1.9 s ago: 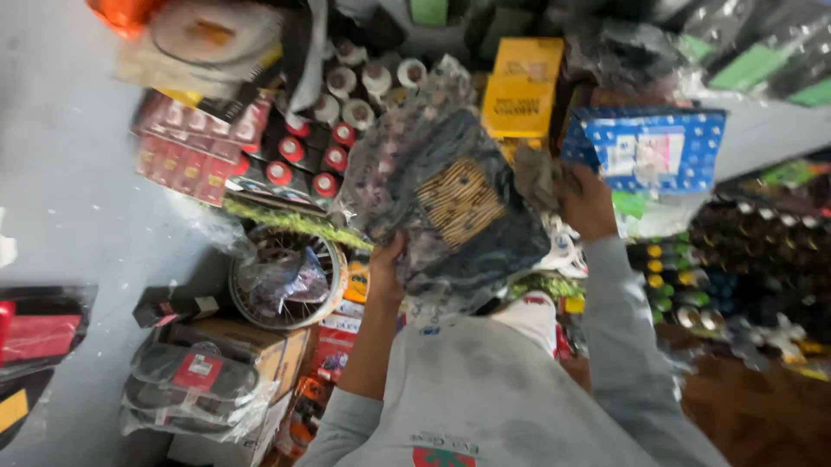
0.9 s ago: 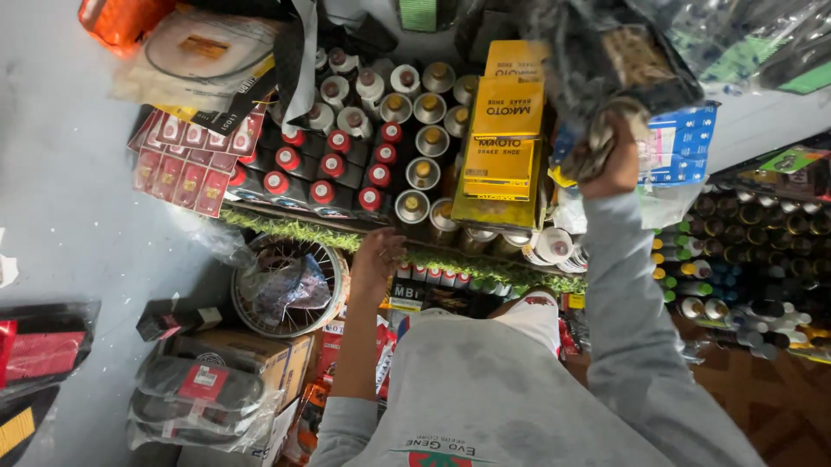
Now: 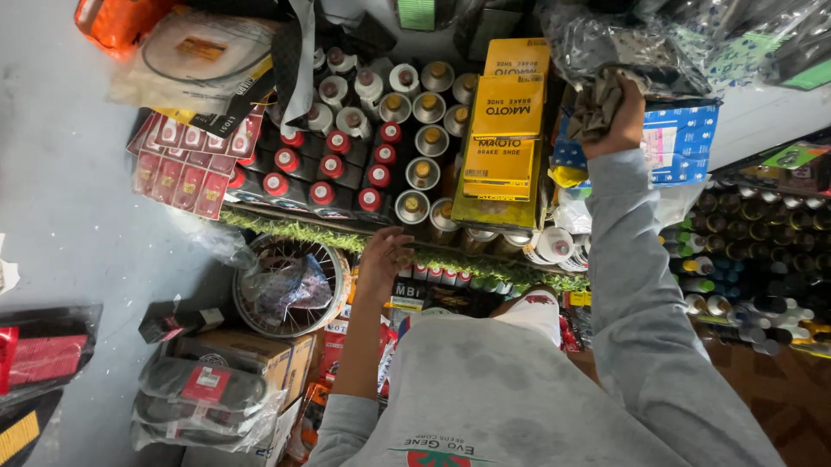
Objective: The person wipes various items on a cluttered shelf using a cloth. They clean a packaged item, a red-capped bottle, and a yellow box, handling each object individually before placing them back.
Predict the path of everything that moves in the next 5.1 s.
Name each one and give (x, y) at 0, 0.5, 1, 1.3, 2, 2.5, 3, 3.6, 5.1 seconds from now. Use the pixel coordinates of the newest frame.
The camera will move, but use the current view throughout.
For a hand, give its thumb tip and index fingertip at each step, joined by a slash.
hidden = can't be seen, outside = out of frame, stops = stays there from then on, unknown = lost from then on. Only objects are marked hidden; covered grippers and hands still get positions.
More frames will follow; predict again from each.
gray-brown wiping cloth: (596, 106) (572, 151) (492, 254) (524, 283) (546, 320) (531, 306) (537, 301) (534, 305) (548, 317)
left hand: (389, 241)/(398, 228) (393, 240)/(403, 233) (415, 282)/(406, 277) (392, 232)/(371, 216) (375, 197)/(358, 181) (366, 209)/(352, 195) (364, 191)/(354, 193) (361, 206)/(347, 193) (332, 197)/(300, 185)
right hand: (623, 76)/(607, 74) (599, 115)/(575, 121) (499, 259)/(503, 264) (521, 278)/(523, 281) (542, 305)/(547, 310) (526, 299)/(534, 302) (531, 305)/(535, 299) (528, 289)/(536, 289) (541, 312)/(549, 313)

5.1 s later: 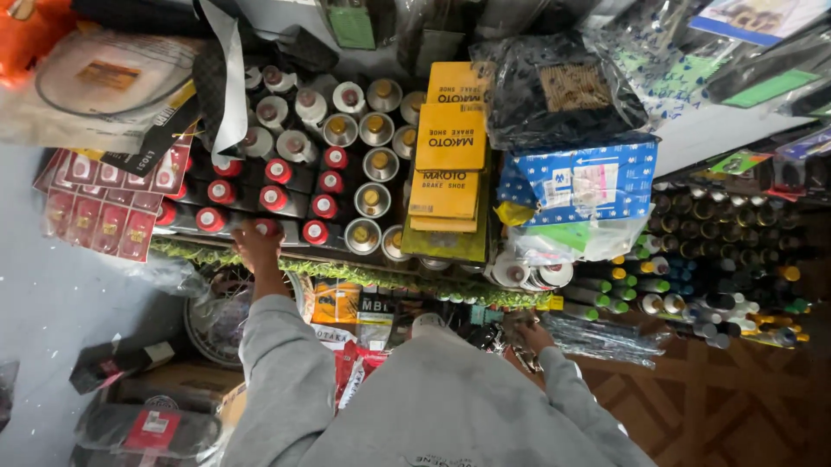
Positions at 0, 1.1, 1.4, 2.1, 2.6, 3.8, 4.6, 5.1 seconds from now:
gray-brown wiping cloth: (517, 327) (516, 323) (501, 320) (485, 276) (527, 278) (550, 226) (487, 172) (462, 162)
dark oil bottle with red cap: (278, 235) (262, 256) (255, 273) (457, 282) (509, 264) (459, 208) (456, 205) (456, 201)
left hand: (287, 233)/(250, 224) (266, 258)/(234, 252) (261, 278)/(218, 276) (451, 297)/(415, 265) (497, 276)/(471, 220) (450, 219)/(416, 180) (466, 212)/(423, 161) (465, 213)/(423, 162)
right hand: (510, 322)/(518, 322) (510, 318)/(516, 316) (504, 325)/(501, 319) (466, 314)/(486, 260) (491, 286)/(520, 254) (567, 241)/(580, 194) (482, 183)/(490, 161) (470, 163)/(456, 151)

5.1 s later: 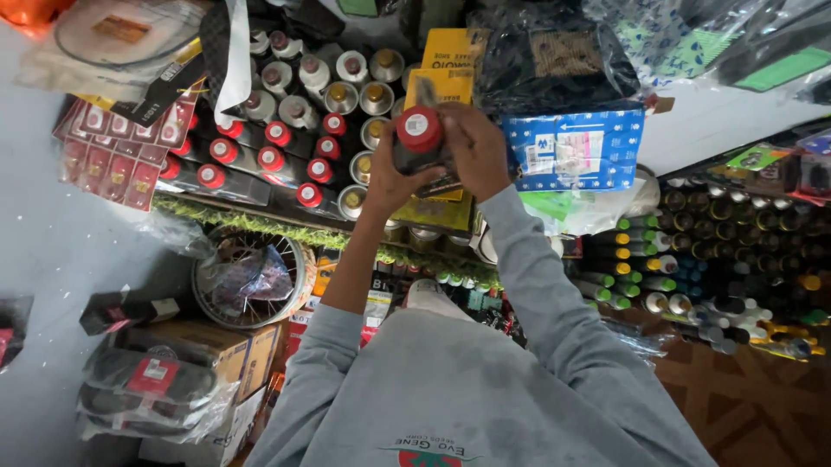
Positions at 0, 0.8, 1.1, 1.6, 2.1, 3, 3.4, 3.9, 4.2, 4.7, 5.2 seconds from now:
gray-brown wiping cloth: (441, 117) (453, 145) (455, 133) (451, 132) (449, 159) (393, 141) (403, 136) (427, 154) (401, 164) (402, 128) (408, 127)
dark oil bottle with red cap: (423, 145) (427, 148) (423, 144) (424, 145) (424, 143) (422, 167) (421, 165) (439, 179) (434, 168) stops
left hand: (447, 175)/(409, 120) (440, 173)/(408, 119) (438, 170)/(407, 119) (441, 170)/(407, 117) (443, 169)/(409, 117) (436, 183)/(417, 141) (442, 184)/(417, 130) (435, 178)/(417, 133) (453, 179)/(437, 140) (443, 177)/(431, 154) (401, 149)/(381, 119)
right hand: (448, 118)/(437, 106) (415, 169)/(432, 94) (423, 163)/(451, 123) (419, 165)/(447, 112) (428, 163)/(433, 144) (386, 157)/(395, 133) (407, 136)/(402, 124) (416, 116)/(399, 130) (404, 144)/(407, 140) (390, 153)/(395, 99) (406, 155)/(418, 98)

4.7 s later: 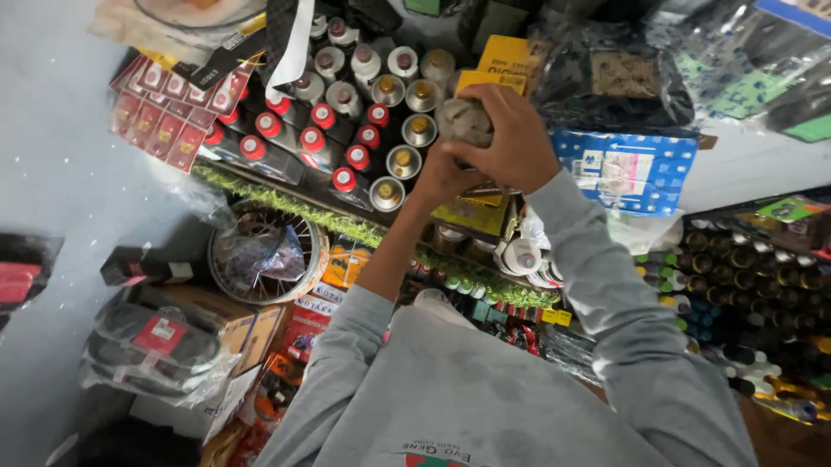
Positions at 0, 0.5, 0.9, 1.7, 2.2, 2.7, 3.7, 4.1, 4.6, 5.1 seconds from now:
gray-brown wiping cloth: (464, 122) (468, 122) (476, 130) (477, 136) (425, 123) (447, 138) (456, 119) (458, 151) (462, 123) (437, 141)
dark oil bottle with red cap: (475, 162) (481, 167) (481, 166) (480, 169) (481, 150) (487, 156) (489, 157) (500, 156) (489, 155) (490, 152)
left hand: (487, 178)/(478, 154) (452, 145)/(434, 113) (477, 135)/(435, 99) (466, 139)/(444, 109) (395, 120)/(406, 137) (427, 106)/(435, 111) (453, 133)/(447, 106) (460, 174)/(452, 147) (457, 112)/(459, 111) (443, 156)/(416, 138)
right hand: (447, 146)/(462, 93) (461, 150)/(483, 96) (469, 177)/(496, 99) (493, 184)/(509, 114) (482, 193)/(501, 124) (500, 180)/(501, 133) (492, 188)/(506, 137) stops

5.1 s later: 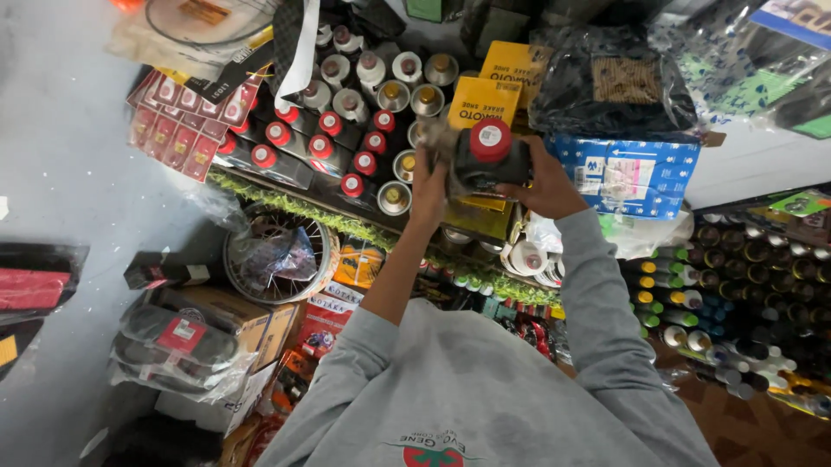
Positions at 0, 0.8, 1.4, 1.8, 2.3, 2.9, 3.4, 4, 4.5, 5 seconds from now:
gray-brown wiping cloth: (439, 145) (444, 136) (454, 121) (466, 123) (484, 126) (507, 129) (491, 109) (431, 128) (436, 148) (444, 167)
dark oil bottle with red cap: (492, 157) (492, 158) (494, 156) (489, 159) (500, 157) (506, 160) (498, 155) (479, 131) (486, 149) (495, 167)
left hand: (445, 161)/(418, 143) (444, 156)/(445, 150) (447, 138)/(443, 123) (450, 125)/(464, 134) (474, 151)/(480, 122) (510, 132)/(503, 102) (483, 115)/(480, 93) (483, 155)/(456, 125) (490, 170)/(459, 146) (494, 171)/(457, 161)
right hand: (494, 191)/(512, 143) (495, 189)/(513, 141) (497, 189)/(516, 143) (494, 189)/(512, 142) (493, 191)/(512, 142) (493, 188)/(513, 127) (495, 186)/(513, 135) (472, 177)/(524, 115) (462, 201)/(538, 137) (471, 217)/(544, 153)

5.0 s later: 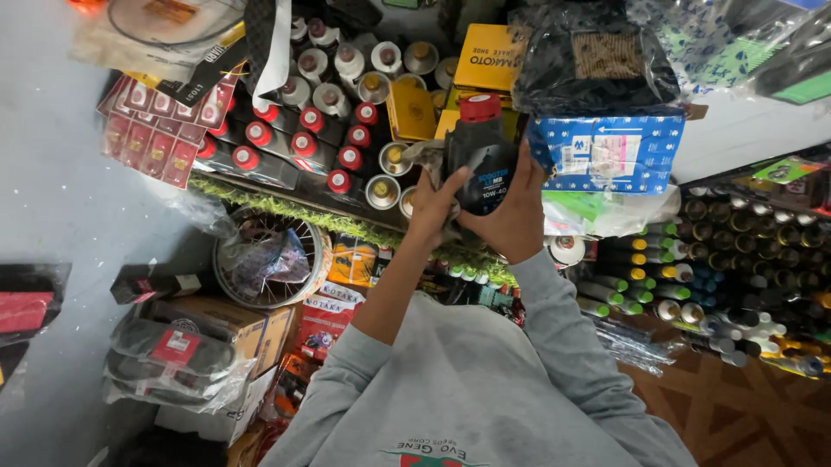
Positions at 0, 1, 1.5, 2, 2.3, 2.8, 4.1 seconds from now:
gray-brown wiping cloth: (428, 161) (496, 205) (503, 204) (520, 221) (468, 143) (499, 175) (464, 156)
dark oil bottle with red cap: (480, 158) (521, 172) (529, 181) (522, 178) (496, 199) (485, 207) (480, 212)
left hand: (478, 162)/(442, 154) (515, 237)/(520, 192) (525, 253)/(491, 240) (495, 195)/(505, 174) (449, 148)/(451, 123) (487, 157)/(484, 151) (440, 133)/(444, 112)
right hand: (459, 210)/(528, 141) (567, 204)/(509, 158) (573, 206)/(530, 174) (565, 206)/(529, 181) (542, 226)/(510, 197) (496, 233)/(499, 180) (502, 246)/(497, 197)

